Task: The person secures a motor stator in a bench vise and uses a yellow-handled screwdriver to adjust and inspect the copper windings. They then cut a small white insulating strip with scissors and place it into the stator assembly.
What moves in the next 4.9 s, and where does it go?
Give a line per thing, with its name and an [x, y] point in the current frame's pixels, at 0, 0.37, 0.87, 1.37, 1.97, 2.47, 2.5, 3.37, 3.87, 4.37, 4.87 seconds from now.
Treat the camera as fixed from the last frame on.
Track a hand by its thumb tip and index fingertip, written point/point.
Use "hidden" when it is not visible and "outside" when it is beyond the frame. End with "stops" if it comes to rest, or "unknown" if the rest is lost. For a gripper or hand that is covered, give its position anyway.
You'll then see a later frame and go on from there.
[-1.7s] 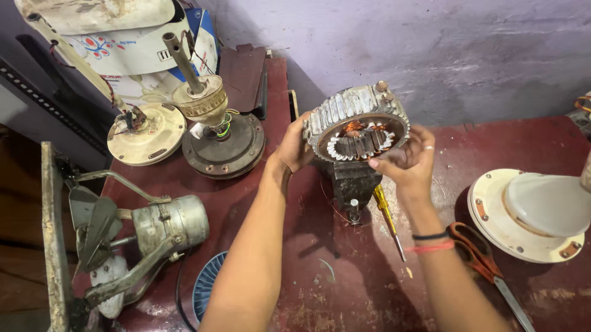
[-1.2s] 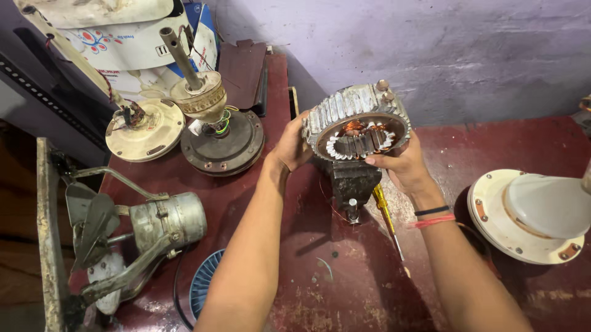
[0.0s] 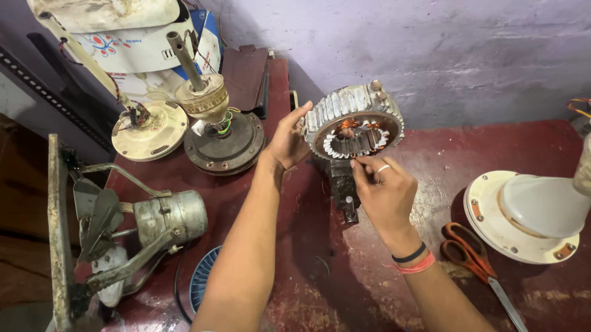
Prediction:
left hand: [308, 104]/[328, 110] [301, 101]/[328, 116] [312, 101]/[340, 109] [314, 101]/[338, 104] [314, 102]/[339, 106] [313, 101]/[341, 106] [313, 102]/[339, 106] [311, 110]/[332, 117] [309, 109]/[333, 110] [304, 111]/[327, 112] [304, 114]/[328, 116]
right hand: [355, 161]/[360, 157] [360, 160]/[365, 155] [376, 204]/[378, 210] [399, 272]/[415, 290] [388, 195]/[400, 190] [371, 160]/[375, 161] [371, 160]/[374, 162] [383, 197]/[383, 204] [388, 228]/[400, 215] [360, 163]/[359, 163] [383, 159]/[385, 160]

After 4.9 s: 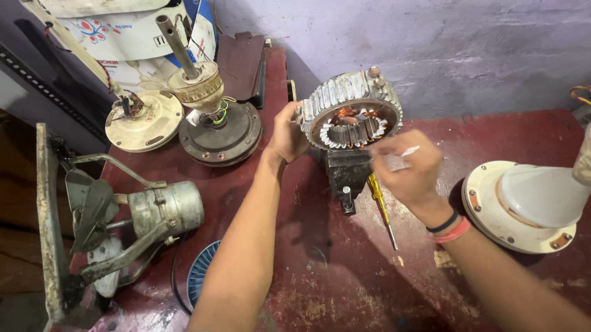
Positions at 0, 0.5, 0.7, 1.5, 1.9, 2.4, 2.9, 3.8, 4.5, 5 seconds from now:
yellow-handled screwdriver: [381, 207] [381, 207] [381, 207] [377, 200] [490, 134] [421, 127] [382, 120] [438, 193] [412, 182] [498, 203]
left hand: [300, 103]/[323, 104] [251, 78]/[253, 70] [310, 145]/[308, 144] [341, 150]/[280, 125] [353, 151]/[335, 120] [355, 154]/[342, 120] [352, 156]/[339, 118] [358, 151]/[341, 126] [357, 150]/[342, 126] [317, 156]/[300, 162]
right hand: [379, 148]/[380, 149] [363, 140]/[371, 92] [370, 154]/[367, 106] [373, 208]/[384, 201] [449, 166]/[462, 159] [377, 136]/[384, 128] [363, 135]/[377, 124] [392, 165]/[404, 162] [378, 157]/[385, 156] [440, 179]/[456, 179]

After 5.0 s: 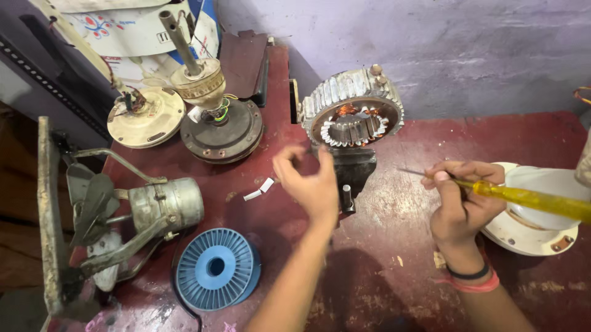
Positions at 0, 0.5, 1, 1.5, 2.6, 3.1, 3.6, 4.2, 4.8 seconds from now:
yellow-handled screwdriver: [503, 193] [444, 219] [435, 199] [447, 179] [444, 178] [426, 112] [395, 80] [396, 77] [401, 82]
left hand: [321, 148]/[305, 153] [364, 157]/[361, 140] [360, 160]/[361, 142] [360, 161]/[361, 142] [366, 145]/[365, 143] [362, 151]/[359, 139] [366, 150]/[362, 140] [371, 156]/[366, 141] [338, 153]/[326, 152]
right hand: [444, 171]/[461, 171] [401, 177]/[415, 174] [394, 164]/[405, 162] [404, 157]/[415, 155] [417, 167]/[422, 164] [408, 116]/[404, 109] [408, 88]/[375, 90] [404, 87]/[377, 84] [401, 93]/[376, 91]

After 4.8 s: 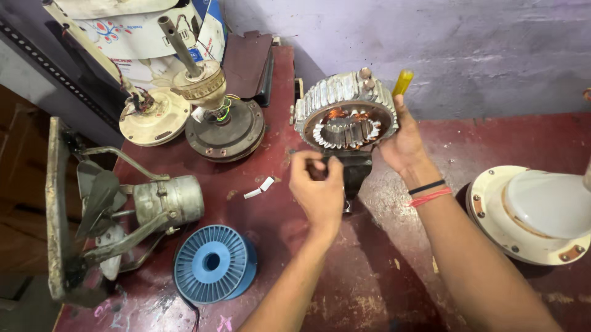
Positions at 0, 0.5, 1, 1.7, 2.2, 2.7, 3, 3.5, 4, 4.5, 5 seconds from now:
yellow-handled screwdriver: [401, 87] [496, 130] [427, 145] [408, 129] [395, 214] [382, 230] [348, 229] [332, 213] [321, 199] [317, 201] [404, 218]
left hand: [332, 159]/[320, 157] [345, 147]/[331, 111] [354, 152]/[347, 119] [351, 153]/[345, 119] [353, 152]/[345, 117] [355, 153]/[348, 124] [353, 154]/[347, 121] stops
right hand: [400, 98]/[375, 96] [471, 136]/[455, 136] [388, 149]/[399, 133] [372, 130]/[389, 124] [370, 188]/[377, 185] [363, 206]/[370, 205] [332, 207]/[334, 204] [321, 199]/[321, 194] [318, 194]/[312, 182] [317, 195]/[315, 184] [386, 194]/[382, 197]

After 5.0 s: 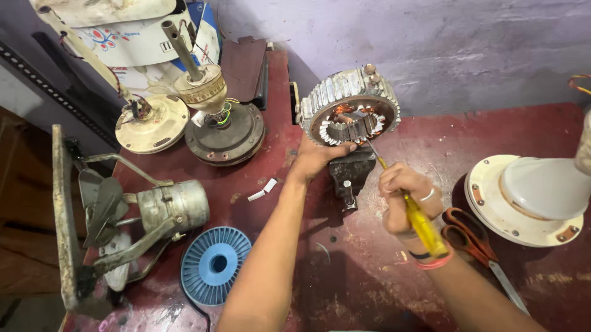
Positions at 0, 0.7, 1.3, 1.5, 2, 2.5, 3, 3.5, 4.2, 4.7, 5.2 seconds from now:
yellow-handled screwdriver: [411, 206] [383, 219] [393, 217] [394, 218] [402, 212] [402, 211] [403, 208] [403, 208] [395, 189] [391, 188] [397, 195]
right hand: [391, 185]/[388, 187] [365, 222]/[368, 210] [373, 217]/[373, 210] [374, 217]/[376, 213] [383, 210]/[383, 209] [384, 208]/[382, 208] [386, 206]/[385, 205] [384, 205]/[386, 206] [377, 191]/[382, 186] [375, 192]/[380, 180] [378, 198]/[380, 191]

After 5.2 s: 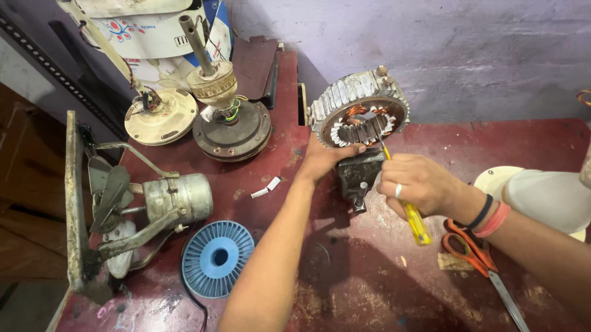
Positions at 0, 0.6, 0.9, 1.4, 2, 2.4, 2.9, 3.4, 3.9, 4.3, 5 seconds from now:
yellow-handled screwdriver: [405, 198] [411, 218] [402, 207] [397, 206] [400, 214] [413, 232] [404, 226] [419, 231] [408, 201] [427, 183] hidden
right hand: [385, 201]/[388, 193] [388, 214]/[392, 210] [382, 207]/[387, 202] [379, 208]/[383, 200] [389, 221]/[396, 216] [390, 220]/[392, 221] [385, 217]/[387, 218] [395, 223]/[402, 221] [408, 209]/[414, 199] [403, 146]/[399, 82] [375, 147]/[369, 106]

